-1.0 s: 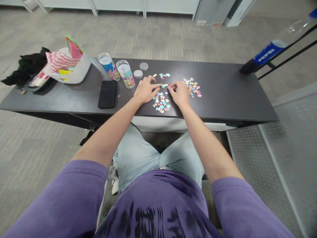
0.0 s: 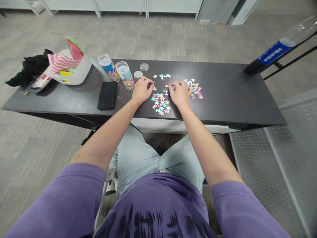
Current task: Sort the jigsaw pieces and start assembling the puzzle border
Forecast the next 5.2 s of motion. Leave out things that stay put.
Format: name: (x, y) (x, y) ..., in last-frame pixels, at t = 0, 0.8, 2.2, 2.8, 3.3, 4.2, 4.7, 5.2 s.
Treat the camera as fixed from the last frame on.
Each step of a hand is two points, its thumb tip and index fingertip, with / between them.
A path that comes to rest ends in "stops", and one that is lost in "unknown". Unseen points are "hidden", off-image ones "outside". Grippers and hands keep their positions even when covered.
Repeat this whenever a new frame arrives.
left hand: (151, 86)/(154, 85) (154, 90)/(153, 85) (156, 90)/(162, 88) (160, 90)/(160, 87) (161, 88)/(162, 85) (168, 107)/(171, 95) (168, 103)/(166, 88) (167, 101)/(163, 86)
right hand: (169, 86)/(167, 87) (173, 87)/(169, 87) (167, 87)/(171, 76) (170, 91)/(173, 84) (190, 113)/(190, 101) (190, 104)/(195, 90) (188, 103)/(194, 89) (188, 100)/(192, 90)

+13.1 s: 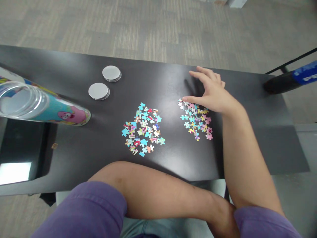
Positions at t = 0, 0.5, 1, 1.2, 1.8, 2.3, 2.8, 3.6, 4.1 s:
right hand: (181, 101)/(187, 74) (192, 77)/(191, 67) (192, 75)/(191, 69) (198, 66)/(195, 65) (271, 227)/(269, 215) (213, 177)/(222, 189) outside (209, 192)/(218, 206) (214, 191)/(229, 204)

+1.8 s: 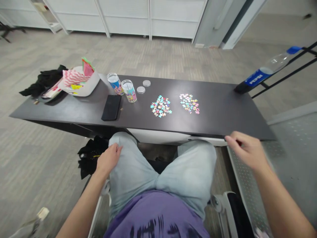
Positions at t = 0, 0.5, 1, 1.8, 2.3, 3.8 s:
left hand: (119, 146)/(118, 154) (122, 214)/(119, 219) (121, 140)/(114, 147) (126, 165)/(119, 173) (132, 149)/(130, 155) (155, 122)/(154, 113)
right hand: (221, 137)/(231, 148) (208, 152)/(216, 161) (204, 203)/(213, 214) (205, 161)/(212, 168) (208, 157)/(218, 164) (186, 124)/(183, 115)

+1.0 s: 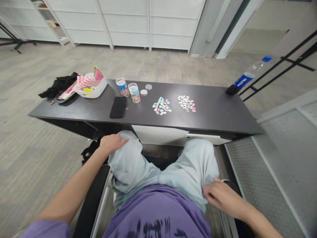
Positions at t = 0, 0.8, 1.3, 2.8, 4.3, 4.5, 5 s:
pile of pink and pastel jigsaw pieces: (187, 103) (187, 103) (187, 103) (187, 103) (200, 102) (204, 101) (203, 101)
left hand: (126, 137)/(119, 144) (131, 159)/(125, 165) (136, 145)/(134, 151) (157, 118)/(156, 111) (161, 116)/(156, 104) stops
right hand: (204, 193)/(212, 202) (203, 155)/(209, 161) (205, 151)/(215, 156) (184, 120)/(181, 114) (191, 103)/(191, 97) (188, 103)/(189, 95) (186, 104)/(190, 97)

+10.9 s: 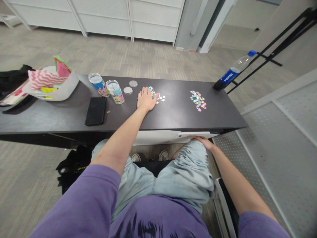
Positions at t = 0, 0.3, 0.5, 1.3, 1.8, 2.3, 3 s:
left hand: (156, 94)/(149, 88) (157, 95)/(150, 88) (164, 102)/(153, 89) (159, 90)/(154, 86) (158, 90)/(156, 86) (162, 100)/(158, 89) (161, 100)/(155, 87)
right hand: (185, 133)/(183, 129) (186, 134)/(185, 129) (197, 141)/(206, 153) (159, 88)/(167, 90) (161, 101)/(163, 95) (162, 96)/(163, 93) (159, 95)/(164, 95)

